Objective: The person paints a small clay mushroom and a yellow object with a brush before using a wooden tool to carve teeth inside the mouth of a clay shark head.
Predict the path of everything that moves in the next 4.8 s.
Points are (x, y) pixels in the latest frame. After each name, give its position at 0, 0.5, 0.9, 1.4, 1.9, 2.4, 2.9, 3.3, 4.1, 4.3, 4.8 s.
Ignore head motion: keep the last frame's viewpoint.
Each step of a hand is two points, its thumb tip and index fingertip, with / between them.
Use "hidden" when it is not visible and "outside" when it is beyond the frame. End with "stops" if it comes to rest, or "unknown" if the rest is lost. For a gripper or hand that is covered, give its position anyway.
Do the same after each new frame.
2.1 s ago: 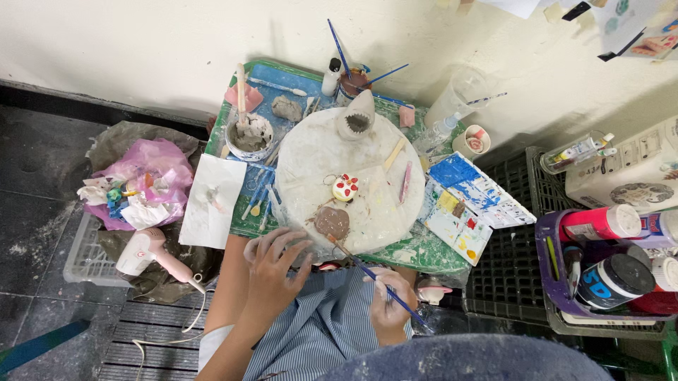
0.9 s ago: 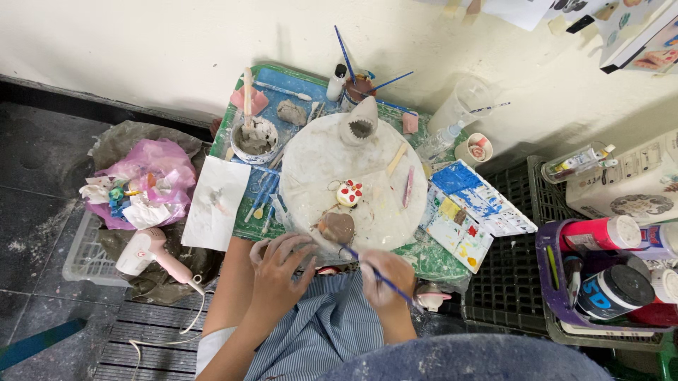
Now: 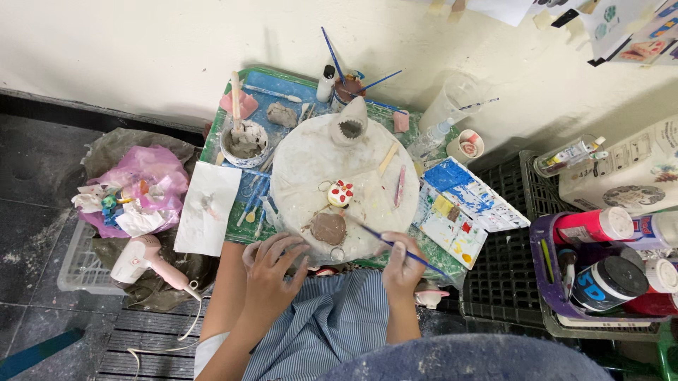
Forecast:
blue-handled flat paintbrush: (400, 249) (409, 256) (391, 244) (375, 263) (371, 268) (397, 258) (364, 263) (382, 258) (371, 278) (366, 270) (378, 259)
clear plastic sheet: (336, 217) (336, 217) (336, 217) (336, 217) (336, 217) (328, 216) (317, 212) (317, 212) (318, 211) (323, 212) (333, 217)
left hand: (305, 261)/(304, 247) (303, 260)/(302, 246) (309, 261)/(306, 248) (307, 260)/(305, 244) (307, 258)/(304, 242) (327, 264)/(319, 254) (304, 256)/(298, 250) (307, 258)/(294, 246) (307, 257)/(302, 242) (313, 265)/(308, 247) (283, 255)/(280, 243)
right hand: (398, 244)/(385, 240) (419, 248)/(398, 246) (400, 242)/(385, 238) (375, 265)/(368, 255) (369, 270)/(364, 261) (412, 264)/(393, 252) (355, 256)/(355, 253) (387, 253)/(378, 251) (373, 280)/(368, 271) (363, 271)/(361, 267) (379, 254)/(372, 252)

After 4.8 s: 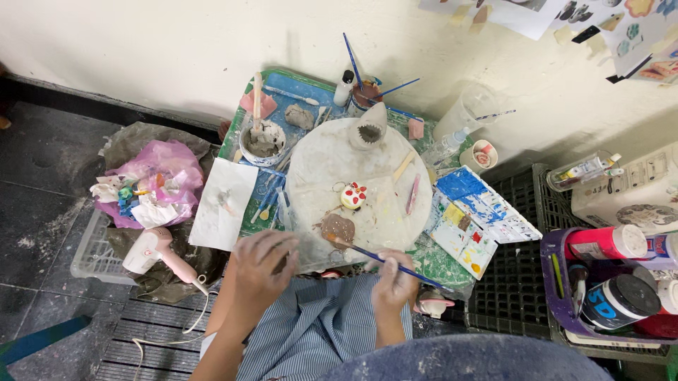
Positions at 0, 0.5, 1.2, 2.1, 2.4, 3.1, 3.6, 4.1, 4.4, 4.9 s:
blue-handled flat paintbrush: (389, 264) (445, 267) (469, 291) (523, 318) (528, 293) (526, 297) (470, 300) (459, 294) (458, 296) (452, 296)
yellow clay figure with red and white top: (354, 196) (354, 196) (359, 195) (371, 254) (411, 277) (398, 271) (384, 262) (376, 258) stops
left hand: (295, 254)/(293, 242) (304, 246)/(302, 230) (342, 209)/(361, 187) (340, 256)/(357, 241) (384, 272)/(399, 267) (373, 269)/(394, 256) (373, 282)/(368, 242) (369, 275)/(357, 238) stops
right hand: (390, 259)/(383, 256) (446, 266)/(446, 262) (476, 291)/(468, 286) (528, 314)/(523, 309) (528, 287)/(528, 285) (527, 292)/(528, 289) (486, 305)/(470, 295) (473, 296)/(457, 288) (470, 298)/(458, 290) (467, 299)/(453, 289)

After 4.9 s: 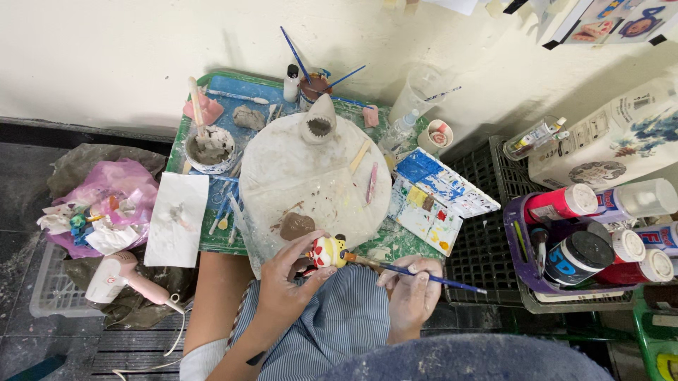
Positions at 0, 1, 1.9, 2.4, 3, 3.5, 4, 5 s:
blue-handled flat paintbrush: (415, 274) (420, 281) (406, 292) (410, 276) (395, 269) (423, 283) (410, 294) (384, 297)
yellow clay figure with red and white top: (329, 252) (339, 264) (331, 258) (334, 262) (338, 268) (333, 262) (333, 261) (331, 252)
left hand: (332, 273)/(319, 235) (327, 262)/(343, 246) (309, 254)/(331, 248) (319, 260)/(337, 247) (328, 275)/(340, 249) (319, 260)/(335, 245) (321, 264)/(334, 240) (324, 264)/(326, 234)
right hand: (429, 274)/(415, 267) (429, 280)/(417, 273) (419, 307)/(414, 289) (401, 270)/(392, 264) (362, 272)/(383, 271) (439, 286)/(413, 272) (420, 299)/(408, 286) (402, 301)/(399, 288)

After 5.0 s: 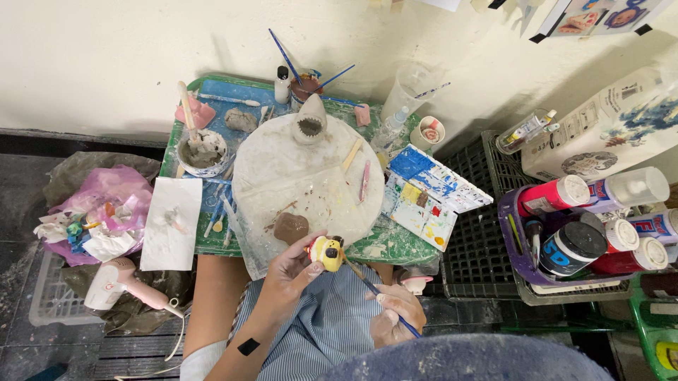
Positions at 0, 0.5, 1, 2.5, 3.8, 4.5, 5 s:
blue-handled flat paintbrush: (381, 296) (394, 293) (416, 284) (435, 283) (369, 284) stops
yellow clay figure with red and white top: (327, 253) (327, 255) (329, 263) (333, 263) stops
left hand: (320, 265)/(322, 235) (318, 266)/(323, 237) (331, 284)/(323, 245) (334, 284)/(324, 251) (336, 283)/(322, 264) (334, 284)/(329, 267) (334, 284)/(328, 266)
right hand: (399, 300)/(396, 287) (407, 303)/(404, 286) (421, 279)/(404, 271) (441, 282)/(426, 276) (341, 281)/(359, 287) stops

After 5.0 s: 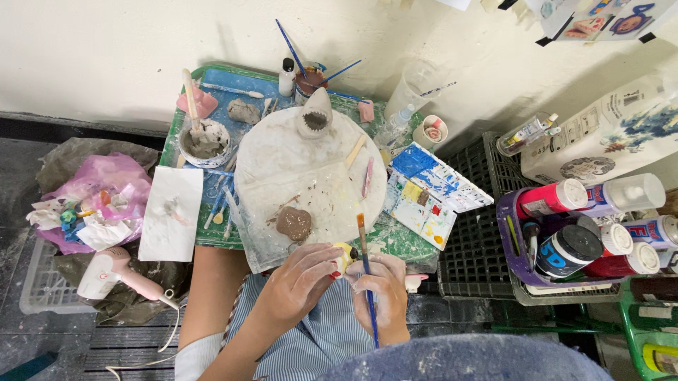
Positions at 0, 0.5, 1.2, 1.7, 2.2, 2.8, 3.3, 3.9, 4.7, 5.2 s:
blue-handled flat paintbrush: (369, 280) (373, 281) (372, 282) (378, 281) (375, 283) (373, 283) (424, 276) (426, 269) (429, 263) (441, 257)
left hand: (338, 278)/(334, 261) (336, 280)/(333, 260) (338, 282)/(336, 263) (339, 282)/(335, 264) (338, 284)/(336, 265) (339, 282)/(334, 264) (343, 292)/(334, 265) (339, 290)/(331, 261) (336, 292)/(331, 261) (328, 279)/(316, 236)
right hand: (348, 274)/(361, 282) (349, 272)/(365, 282) (348, 274)/(364, 284) (350, 272)/(371, 282) (350, 272)/(368, 284) (351, 274)/(367, 284) (392, 278)/(419, 282) (426, 267)/(409, 274) (428, 263)/(410, 267) (429, 255)/(427, 247)

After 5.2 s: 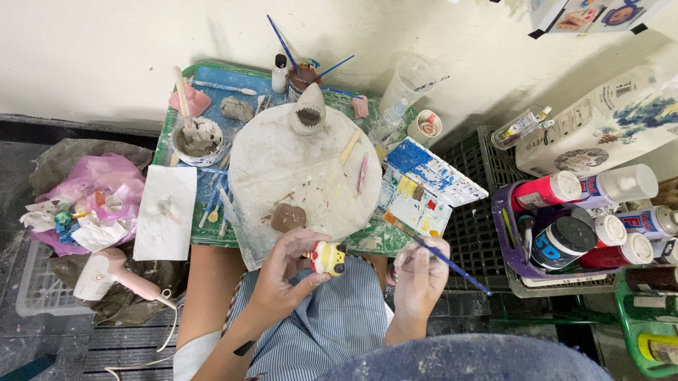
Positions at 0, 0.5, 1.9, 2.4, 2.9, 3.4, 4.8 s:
blue-handled flat paintbrush: (436, 253) (406, 264) (388, 272) (395, 271) (405, 271) stops
yellow clay figure with red and white top: (328, 258) (315, 250) (316, 246) (316, 250) (317, 252) (317, 254) (325, 253)
left hand: (325, 276)/(312, 234) (299, 253)/(315, 230) (299, 245)/(314, 229) (300, 248)/(319, 232) (296, 244)/(323, 235) (299, 248)/(319, 235) (319, 270)/(316, 239)
right hand: (425, 250)/(423, 243) (405, 264)/(399, 258) (374, 263)/(373, 265) (376, 261)/(378, 261) (383, 263)/(389, 259) (390, 261)/(393, 259) (397, 257)/(392, 261)

